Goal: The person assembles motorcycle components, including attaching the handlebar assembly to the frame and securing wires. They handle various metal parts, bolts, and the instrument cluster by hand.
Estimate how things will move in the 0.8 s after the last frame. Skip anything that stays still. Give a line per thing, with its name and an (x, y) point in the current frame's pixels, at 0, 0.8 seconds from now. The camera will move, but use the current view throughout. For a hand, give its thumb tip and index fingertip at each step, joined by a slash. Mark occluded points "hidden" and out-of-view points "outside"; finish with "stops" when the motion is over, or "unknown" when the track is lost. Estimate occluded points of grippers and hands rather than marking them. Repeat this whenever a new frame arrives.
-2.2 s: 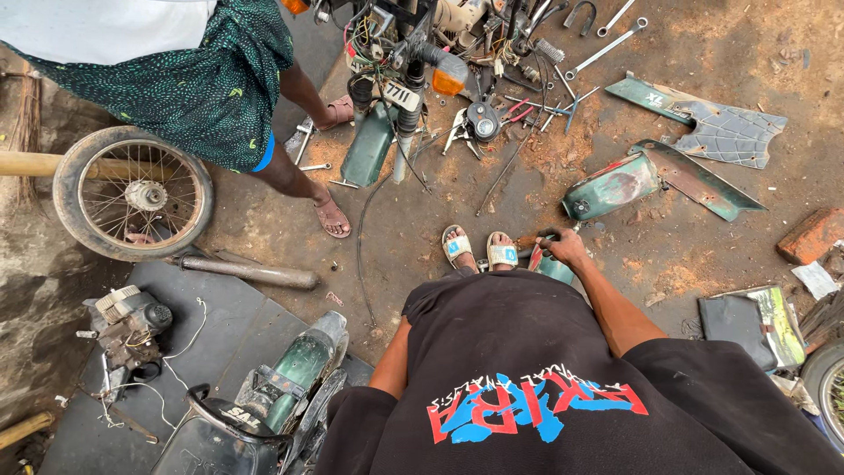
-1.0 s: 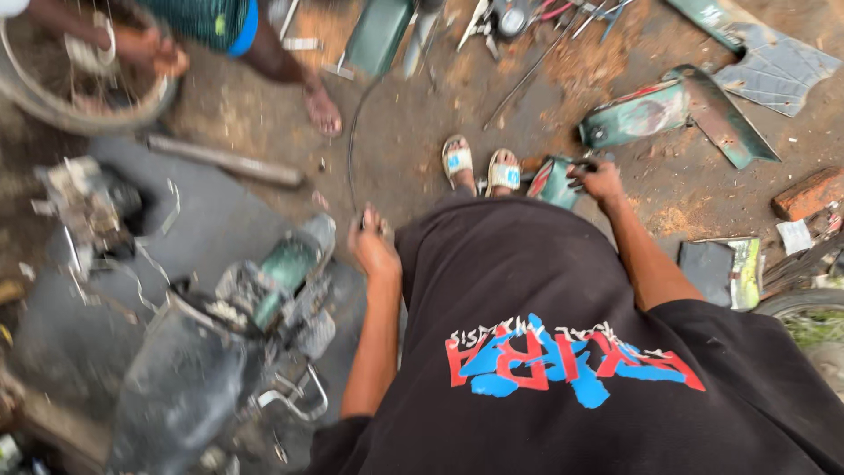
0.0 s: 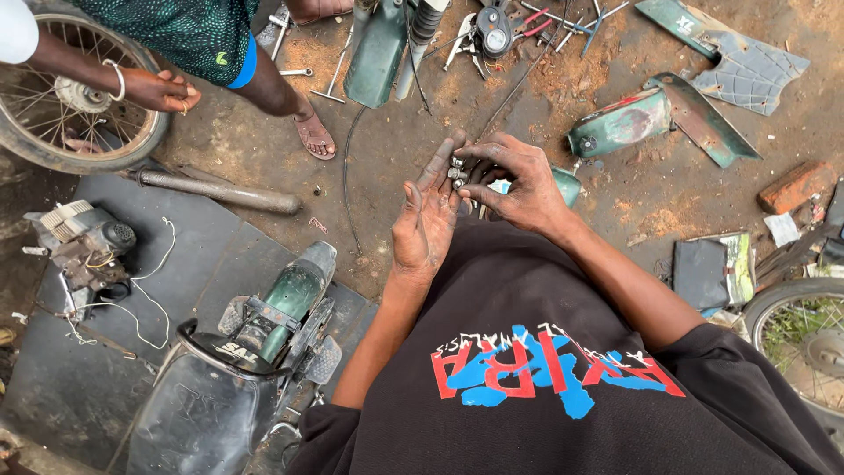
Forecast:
small metal bolt: (456, 173) (439, 142)
left hand: (402, 181)/(450, 140) (442, 147)/(443, 109)
right hand: (461, 195)/(458, 152) (444, 157)/(443, 127)

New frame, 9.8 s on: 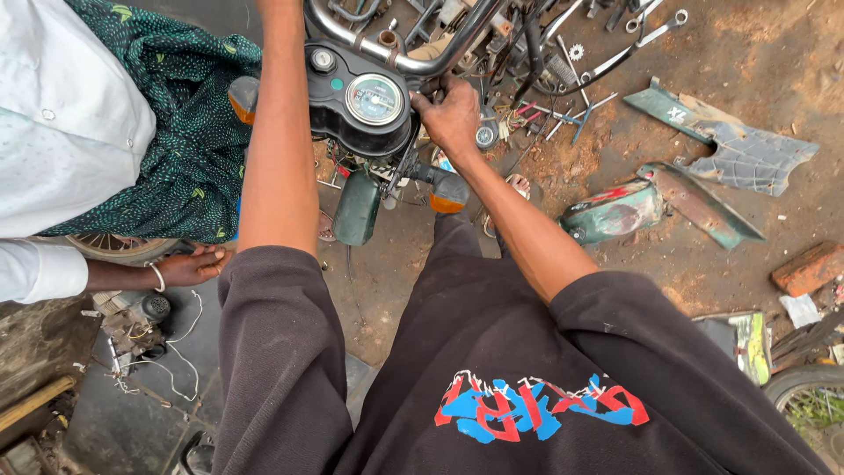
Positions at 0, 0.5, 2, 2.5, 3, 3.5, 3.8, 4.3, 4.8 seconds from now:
right hand: (413, 96)/(427, 91) (467, 117)/(475, 120) (371, 428)/(371, 428) (359, 461)/(362, 462) outside outside outside outside outside

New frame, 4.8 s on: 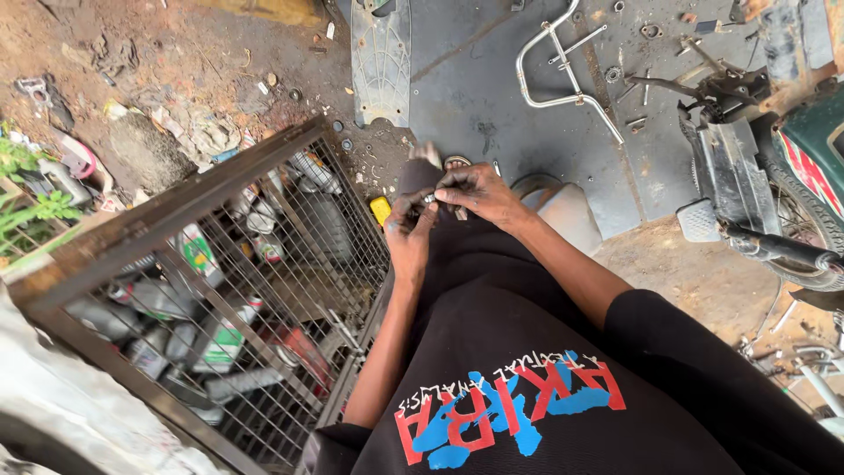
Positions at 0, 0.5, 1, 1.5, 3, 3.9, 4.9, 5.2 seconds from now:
small metal bolt: (423, 202) (376, 15) hidden hidden hidden hidden (459, 41) (474, 67)
small silver nut: (434, 197) (449, 17) hidden hidden hidden hidden hidden hidden
left hand: (434, 205)/(430, 193) (392, 11)/(401, 10) outside outside outside outside (461, 41)/(467, 43) (452, 71)/(451, 81)
right hand: (439, 194)/(438, 195) (449, 14)/(449, 19) (485, 28)/(488, 27) (459, 25)/(494, 26) (459, 4)/(493, 18) (461, 31)/(494, 22) (475, 93)/(480, 96) (463, 94)/(467, 86)

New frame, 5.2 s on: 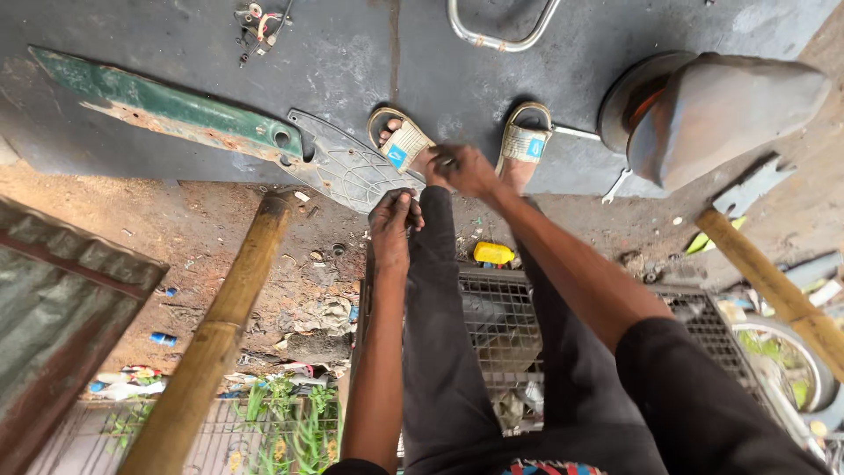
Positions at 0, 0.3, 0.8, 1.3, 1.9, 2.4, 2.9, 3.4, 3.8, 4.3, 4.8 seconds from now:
small metal bolt: (416, 169) (461, 178) (541, 193) (520, 211) (553, 274) (589, 343) (795, 362) outside outside outside outside
small silver nut: hidden hidden (572, 204) (541, 228) (592, 311) (636, 382) (692, 406) outside outside outside hidden
left hand: (403, 191)/(412, 193) (474, 182)/(496, 195) (540, 176)/(542, 202) (515, 201)/(530, 215) (546, 251)/(555, 266) (595, 340)/(610, 331) (731, 399)/(710, 386) outside outside outside unknown
right hand: (439, 163)/(434, 144) (499, 191)/(491, 174) (569, 207)/(568, 186) (541, 231)/(537, 211) (572, 304)/(573, 269) (639, 393)/(641, 374) (687, 418)/(685, 400) outside outside outside outside

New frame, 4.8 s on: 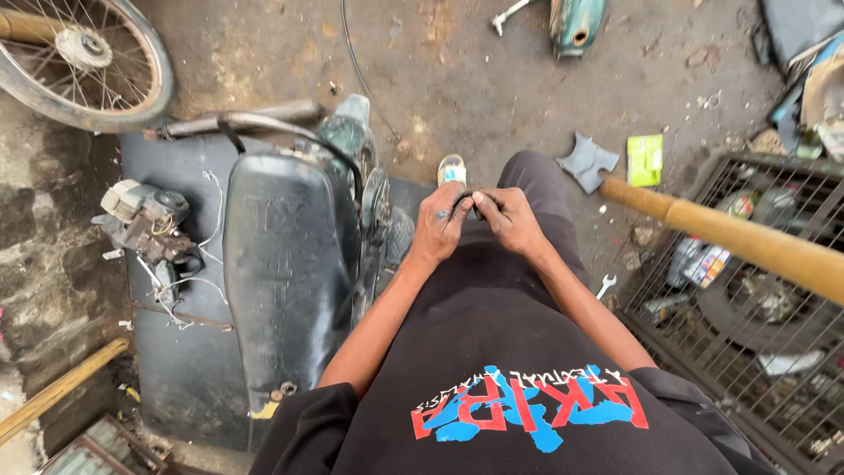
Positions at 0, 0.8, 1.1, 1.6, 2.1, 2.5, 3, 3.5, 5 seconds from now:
small metal bolt: (470, 180) outside outside outside outside outside outside outside hidden
left hand: (471, 196)/(466, 197) outside outside outside outside outside outside outside outside
right hand: (477, 193)/(480, 210) outside outside outside outside outside outside outside outside

